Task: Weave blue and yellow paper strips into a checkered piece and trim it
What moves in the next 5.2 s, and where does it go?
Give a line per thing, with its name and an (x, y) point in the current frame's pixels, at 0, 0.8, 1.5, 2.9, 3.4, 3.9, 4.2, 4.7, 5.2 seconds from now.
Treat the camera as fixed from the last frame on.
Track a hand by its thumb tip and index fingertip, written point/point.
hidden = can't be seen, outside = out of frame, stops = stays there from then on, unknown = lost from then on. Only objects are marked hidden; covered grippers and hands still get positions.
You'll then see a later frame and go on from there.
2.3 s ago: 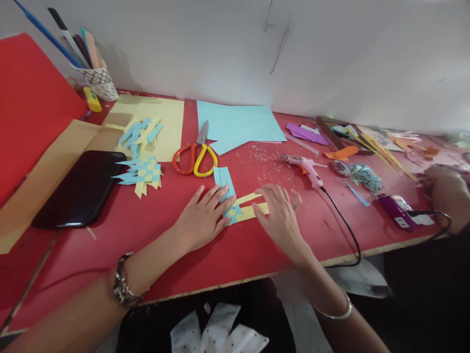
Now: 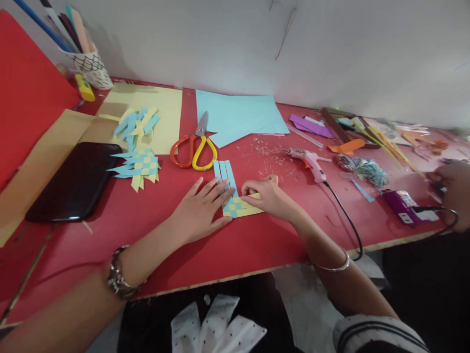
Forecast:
left hand: (232, 214)/(233, 189) (224, 205)/(230, 191) (228, 205)/(226, 182) (231, 212)/(235, 191) (232, 209)/(234, 187) (228, 210)/(232, 188) (228, 210)/(233, 189) (227, 211)/(233, 188) (227, 212)/(233, 192)
right hand: (240, 197)/(245, 199) (227, 214)/(226, 207) (234, 217)/(231, 197) (240, 202)/(239, 199) (246, 196)/(244, 201) (251, 192)/(246, 198) (251, 192)/(246, 198) (246, 195)/(240, 198) (249, 195)/(247, 196)

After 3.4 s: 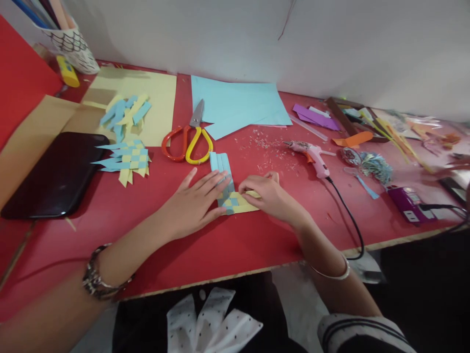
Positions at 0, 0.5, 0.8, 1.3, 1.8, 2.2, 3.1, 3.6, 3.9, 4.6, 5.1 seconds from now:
left hand: (227, 206)/(230, 182) (223, 206)/(229, 183) (224, 207)/(229, 184) (223, 208)/(229, 183) (222, 209)/(229, 188) (228, 215)/(221, 190) (224, 210)/(217, 200) (223, 207)/(219, 196) (219, 204)/(217, 200) (227, 215)/(221, 200) (222, 208)/(223, 200)
right hand: (243, 192)/(241, 198) (249, 188)/(243, 194) (249, 188)/(243, 195) (243, 191)/(236, 194) (246, 191)/(244, 192) (235, 216)/(230, 191) (234, 214)/(227, 194) (234, 214)/(229, 197) (234, 214)/(228, 197) (232, 217)/(229, 199) (228, 212)/(228, 200)

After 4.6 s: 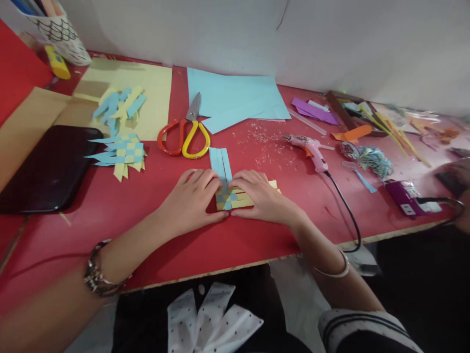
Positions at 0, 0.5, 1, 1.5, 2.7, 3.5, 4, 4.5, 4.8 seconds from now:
left hand: (224, 209)/(218, 194) (219, 202)/(221, 195) (220, 207)/(219, 195) (212, 195)/(217, 195) (228, 204)/(222, 193) (227, 206)/(222, 193) (220, 200)/(226, 201) (234, 223)/(231, 206) (233, 222)/(233, 204)
right hand: (230, 211)/(227, 193) (226, 206)/(226, 194) (224, 207)/(224, 192) (221, 208)/(223, 188) (240, 204)/(235, 196) (242, 195)/(238, 197) (241, 197)/(237, 198) (245, 200)/(244, 193) (243, 193)/(247, 196)

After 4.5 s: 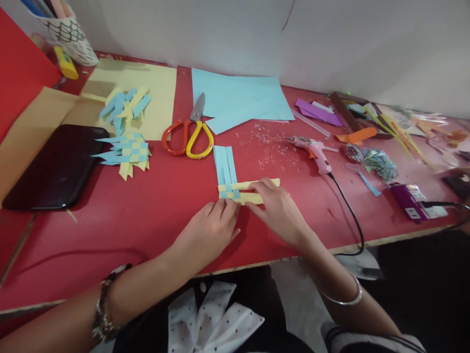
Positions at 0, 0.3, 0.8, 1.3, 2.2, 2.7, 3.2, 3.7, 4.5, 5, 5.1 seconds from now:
right hand: (248, 201)/(247, 194) (246, 194)/(250, 198) (252, 187)/(247, 191) (255, 199)/(253, 197) (247, 192)/(253, 200) (243, 183)/(246, 193) (244, 187)/(253, 198) (244, 191)/(254, 199) (253, 181)/(252, 182) (251, 187)/(245, 186) (256, 186)/(248, 188)

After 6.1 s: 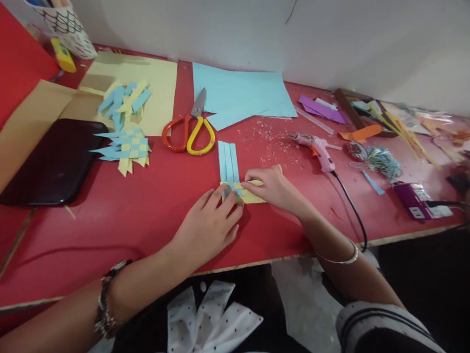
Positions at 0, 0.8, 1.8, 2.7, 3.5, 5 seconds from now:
left hand: (234, 219)/(239, 205) (234, 221)/(240, 205) (237, 222)/(238, 195) (239, 238)/(233, 195) (236, 218)/(237, 182) (243, 194)/(235, 200)
right hand: (241, 181)/(248, 190) (247, 182)/(253, 190) (262, 183)/(270, 191) (277, 176)/(278, 181) (236, 205)/(231, 180) (250, 197)/(239, 196)

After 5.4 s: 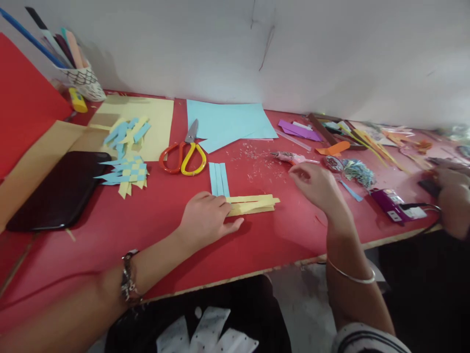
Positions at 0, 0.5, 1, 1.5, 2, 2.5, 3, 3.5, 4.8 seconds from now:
pink hot glue gun: (298, 160) (298, 160) (298, 160) (298, 160) (314, 153) (272, 195) (268, 196) (273, 197) (310, 198)
left hand: (237, 214)/(224, 215) (237, 214)/(223, 213) (226, 205)/(221, 213) (219, 199)/(219, 213) (215, 197)/(223, 212) stops
right hand: (291, 175)/(286, 178) (249, 206)/(246, 212) (229, 195)/(235, 206) (294, 174)/(300, 170) (310, 172)/(313, 174) (268, 211)/(279, 199) (268, 212)/(273, 199) (278, 210)/(279, 198) (312, 214)/(315, 204)

